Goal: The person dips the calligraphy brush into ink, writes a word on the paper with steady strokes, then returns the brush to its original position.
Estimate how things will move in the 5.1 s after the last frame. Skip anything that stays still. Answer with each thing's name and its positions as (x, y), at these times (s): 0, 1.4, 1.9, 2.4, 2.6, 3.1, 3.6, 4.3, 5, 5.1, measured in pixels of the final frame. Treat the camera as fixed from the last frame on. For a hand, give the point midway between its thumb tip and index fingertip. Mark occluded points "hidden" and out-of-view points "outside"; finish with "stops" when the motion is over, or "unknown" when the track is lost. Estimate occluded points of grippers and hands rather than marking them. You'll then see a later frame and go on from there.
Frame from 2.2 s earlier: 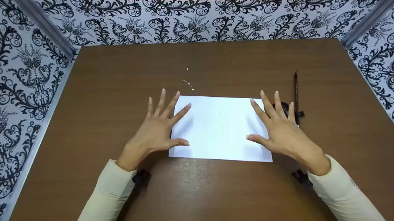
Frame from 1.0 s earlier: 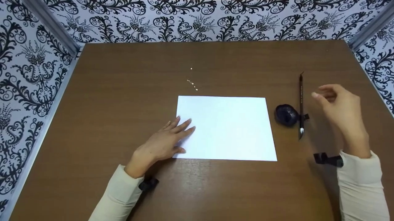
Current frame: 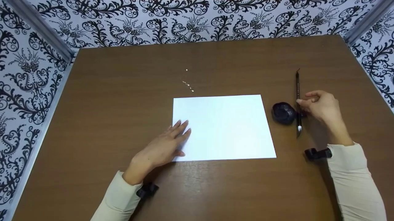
dark calligraphy brush: (299, 103) (318, 87) (314, 75) (307, 76) (316, 74) (301, 62) (240, 63) (212, 69) (202, 77) (200, 78)
right hand: (302, 99) (320, 85) (307, 82) (303, 83) (309, 79) (292, 69) (235, 69) (209, 75) (200, 83) (199, 84)

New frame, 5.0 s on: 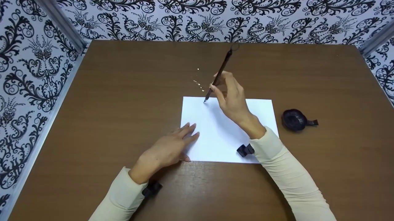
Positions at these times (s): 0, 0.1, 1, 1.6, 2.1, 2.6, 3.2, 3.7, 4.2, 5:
dark calligraphy brush: (217, 77) (216, 78) (209, 83) (203, 87) (212, 79) (216, 78) (215, 79) (213, 81) (212, 81) (211, 84)
right hand: (213, 83) (212, 84) (206, 89) (201, 94) (207, 87) (212, 84) (211, 85) (210, 86) (209, 88) (209, 91)

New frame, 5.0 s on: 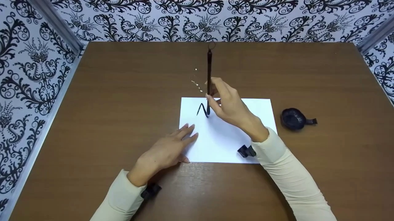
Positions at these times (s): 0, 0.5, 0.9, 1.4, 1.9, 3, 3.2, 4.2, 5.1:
dark calligraphy brush: (209, 84) (211, 81) (212, 81) (214, 79) (216, 79) (231, 77) (230, 78) (226, 79) (225, 80)
right hand: (207, 91) (209, 88) (210, 87) (211, 86) (212, 85) (226, 84) (225, 84) (222, 86) (221, 88)

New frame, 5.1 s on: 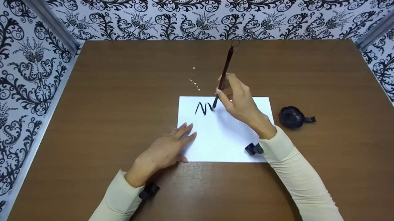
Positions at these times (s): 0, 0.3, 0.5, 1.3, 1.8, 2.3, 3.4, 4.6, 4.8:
dark calligraphy brush: (223, 79) (221, 80) (220, 81) (222, 79) (222, 79) (223, 78) (240, 73) stops
right hand: (219, 87) (218, 89) (218, 90) (219, 88) (219, 87) (220, 84) (235, 81) stops

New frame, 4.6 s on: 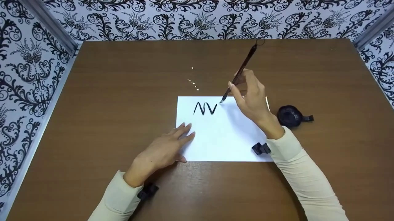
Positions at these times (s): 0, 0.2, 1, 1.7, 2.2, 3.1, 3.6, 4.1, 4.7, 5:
dark calligraphy brush: (239, 74) (238, 74) (237, 75) (235, 76) (234, 77) (231, 78) (230, 79) (229, 80) (239, 75) (243, 72)
right hand: (233, 81) (233, 82) (231, 83) (231, 83) (229, 84) (228, 86) (226, 88) (226, 89) (234, 83) (239, 79)

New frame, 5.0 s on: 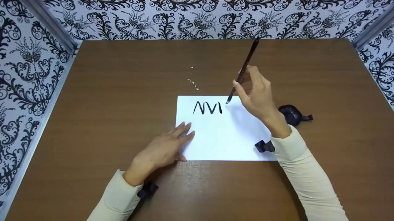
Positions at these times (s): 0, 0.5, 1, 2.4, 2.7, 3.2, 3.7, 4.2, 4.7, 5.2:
dark calligraphy brush: (243, 71) (241, 73) (239, 74) (244, 71) (242, 72) (241, 73) (240, 73) (236, 76) (230, 80) (229, 81)
right hand: (238, 79) (237, 80) (235, 81) (238, 79) (236, 80) (236, 81) (237, 81) (235, 84) (229, 87) (227, 88)

